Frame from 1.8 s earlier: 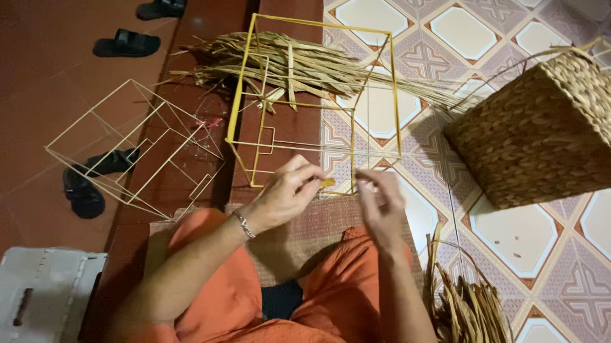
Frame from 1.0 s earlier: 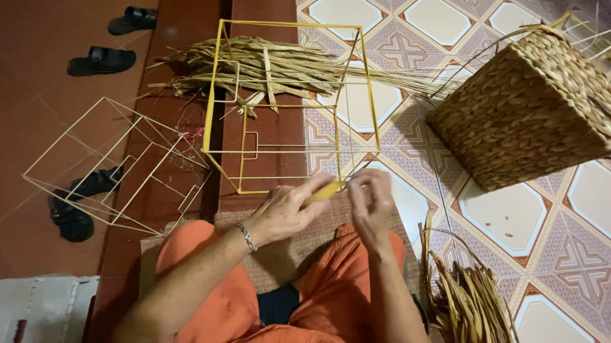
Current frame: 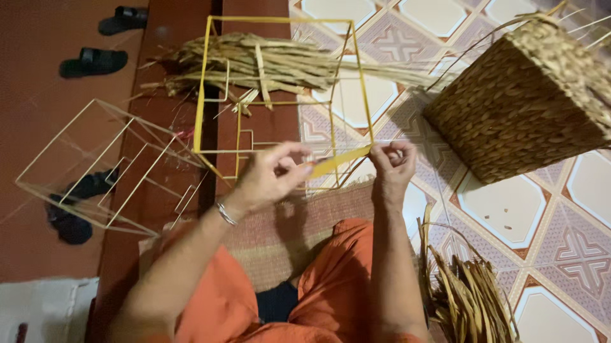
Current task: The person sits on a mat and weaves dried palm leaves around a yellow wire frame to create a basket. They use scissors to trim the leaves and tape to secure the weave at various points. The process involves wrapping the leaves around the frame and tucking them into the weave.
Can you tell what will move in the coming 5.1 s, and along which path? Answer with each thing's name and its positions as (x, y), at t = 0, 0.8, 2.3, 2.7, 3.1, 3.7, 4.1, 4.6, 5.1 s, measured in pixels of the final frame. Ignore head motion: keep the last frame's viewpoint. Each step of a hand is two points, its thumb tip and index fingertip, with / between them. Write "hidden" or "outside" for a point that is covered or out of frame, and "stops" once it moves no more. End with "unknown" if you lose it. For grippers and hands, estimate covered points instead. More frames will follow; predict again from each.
yellow wire basket frame: (284, 103) (284, 103) (290, 103) (296, 107) (300, 103) stops
roll of yellow tape: (296, 171) (188, 161) hidden hidden hidden hidden hidden hidden hidden
left hand: (310, 172)/(312, 154) (210, 156)/(192, 159) (212, 140)/(217, 135) (259, 170)/(253, 168) (258, 163)/(262, 158) (260, 166)/(256, 161) (261, 167)/(255, 163) (261, 168)/(260, 162) (259, 167)/(255, 161)
right hand: (376, 147)/(391, 144) (390, 147)/(403, 149) (375, 141)/(385, 148) (389, 129)/(409, 118) (333, 138)/(327, 141) (351, 126)/(349, 133) (390, 115)/(379, 115) (301, 161)/(297, 153) (273, 167)/(271, 157)

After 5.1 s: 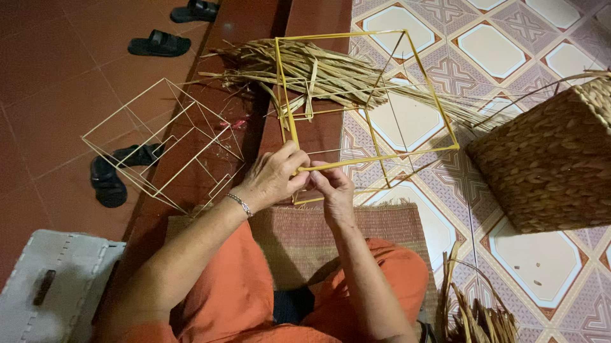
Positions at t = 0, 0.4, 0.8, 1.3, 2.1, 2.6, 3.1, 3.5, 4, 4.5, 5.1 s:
left hand: (306, 172)/(303, 166) (305, 170)/(303, 169) (308, 173)/(306, 167) (306, 173)/(304, 166) (305, 170)/(300, 167) (305, 171)/(304, 165) (307, 170)/(304, 167) (308, 169)/(305, 167) (302, 168)/(299, 168) (297, 168)/(289, 165) (282, 172)/(282, 170)
right hand: (315, 174)/(314, 165) (317, 178)/(316, 175) (317, 174)/(315, 166) (316, 175)/(314, 172) (329, 170)/(322, 158) (324, 167)/(319, 155) (320, 165)/(327, 163) (381, 156)/(393, 151) (384, 153)/(395, 157) (388, 154)/(402, 148) (300, 163)/(306, 163)

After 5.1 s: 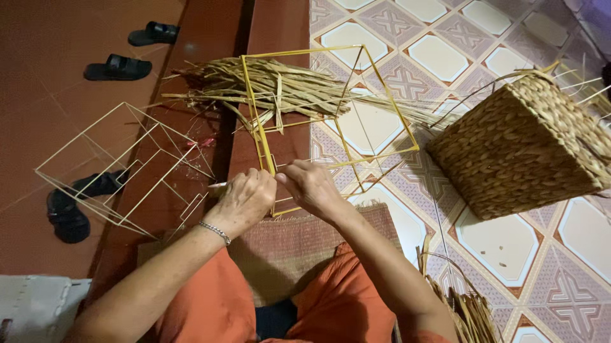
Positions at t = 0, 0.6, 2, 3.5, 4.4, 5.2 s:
black-handled scissors: hidden hidden hidden (407, 326) (351, 277) (317, 260)
right hand: (278, 176)/(283, 175) (276, 182)/(285, 186) (368, 223)/(369, 216) (405, 333)/(420, 319) (374, 282)/(343, 260) (330, 264)/(306, 238)

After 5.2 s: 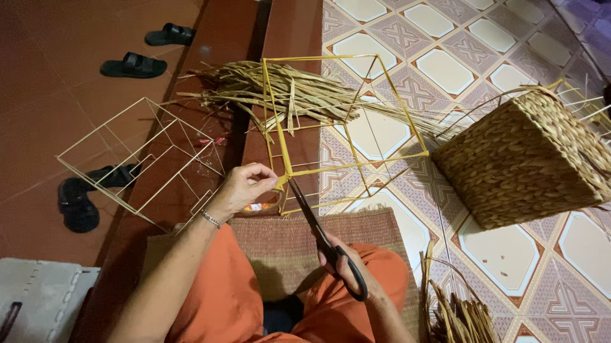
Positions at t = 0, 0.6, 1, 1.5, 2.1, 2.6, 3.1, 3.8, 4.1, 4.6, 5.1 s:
roll of yellow tape: (264, 198) (269, 194) (269, 194) (269, 202) (281, 206) (283, 203) (285, 209) (287, 205) (288, 201) (287, 203) (283, 202)
black-handled scissors: (329, 250) (332, 250) (317, 229) (312, 229) (375, 247) (419, 298) (402, 317) hidden hidden hidden hidden
left hand: (275, 183)/(275, 181) (277, 181)/(277, 178) (278, 182)/(277, 181) (275, 186)/(275, 186) (293, 198)/(287, 199) (288, 189)/(287, 189) (291, 189)/(291, 190) (289, 200)/(288, 198) (293, 206)/(292, 200) (290, 201)/(286, 200) (289, 202)/(285, 201)
right hand: (340, 254)/(315, 233) (340, 257)/(316, 238) (322, 234)/(307, 219) (305, 233)/(300, 219) (374, 248)/(376, 229) (409, 305)/(430, 293) (406, 301)/(415, 300) (288, 182)/(290, 177) (287, 180)/(290, 179) (294, 182)/(305, 176) (291, 182)/(305, 181)

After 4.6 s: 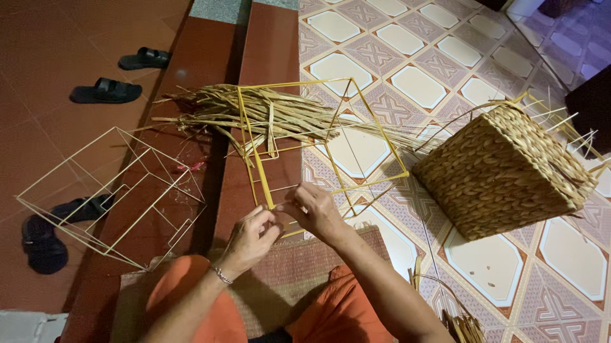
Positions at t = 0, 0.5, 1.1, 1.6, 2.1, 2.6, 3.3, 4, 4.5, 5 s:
yellow wire basket frame: (315, 157) (315, 157) (317, 160) (316, 160) (315, 159) (317, 157) (316, 158) (323, 161) (297, 165) (300, 169)
roll of yellow tape: (273, 229) (270, 228) (264, 227) (266, 221) (262, 224) (263, 220) (262, 226) (247, 240) (245, 245) (244, 224)
left hand: (277, 227)/(272, 226) (276, 227)/(272, 227) (275, 223)/(272, 223) (273, 218)/(270, 219) (273, 218)/(270, 220) (274, 216)/(270, 218) (268, 211)/(268, 211) (249, 219)/(251, 219) (252, 226)/(253, 228) (247, 202)/(248, 202)
right hand: (280, 207)/(290, 201) (276, 207)/(291, 205) (296, 216)/(291, 204) (294, 215)/(287, 202) (294, 210)/(289, 202) (286, 202)/(282, 184) (395, 152)/(384, 157) (314, 178)/(307, 181) (333, 204)/(329, 201) (374, 187)/(362, 185)

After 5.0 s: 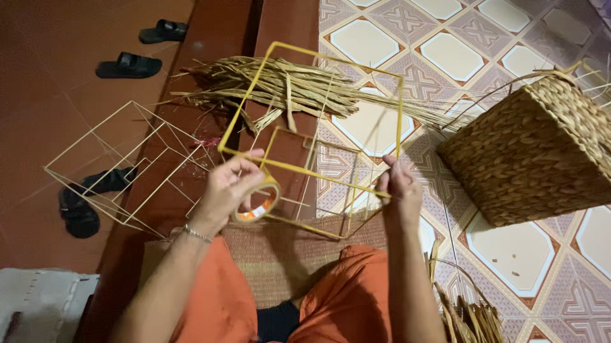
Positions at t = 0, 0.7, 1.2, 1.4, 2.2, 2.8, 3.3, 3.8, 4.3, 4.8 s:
yellow wire basket frame: (315, 143) (358, 152) stops
roll of yellow tape: (255, 199) (246, 205) (285, 212) (287, 215) (284, 146) (256, 118) (268, 125) (266, 130) (264, 123) (250, 112)
left hand: (258, 177)/(260, 177) (250, 185)/(251, 181) (289, 203)/(294, 197) (293, 213)/(297, 202) (283, 134)/(288, 124) (281, 103)/(265, 103) (301, 118)/(275, 98) (300, 122)/(275, 103) (296, 118)/(277, 112) (301, 125)/(293, 117)
right hand: (395, 164)/(382, 161) (302, 211)/(298, 214) (310, 209)/(312, 197) (311, 208)/(312, 208) (403, 130)/(407, 136) (424, 119)/(429, 119) (417, 134)/(421, 134) (415, 135)/(421, 136) (416, 136)/(425, 141) (409, 136)/(408, 134)

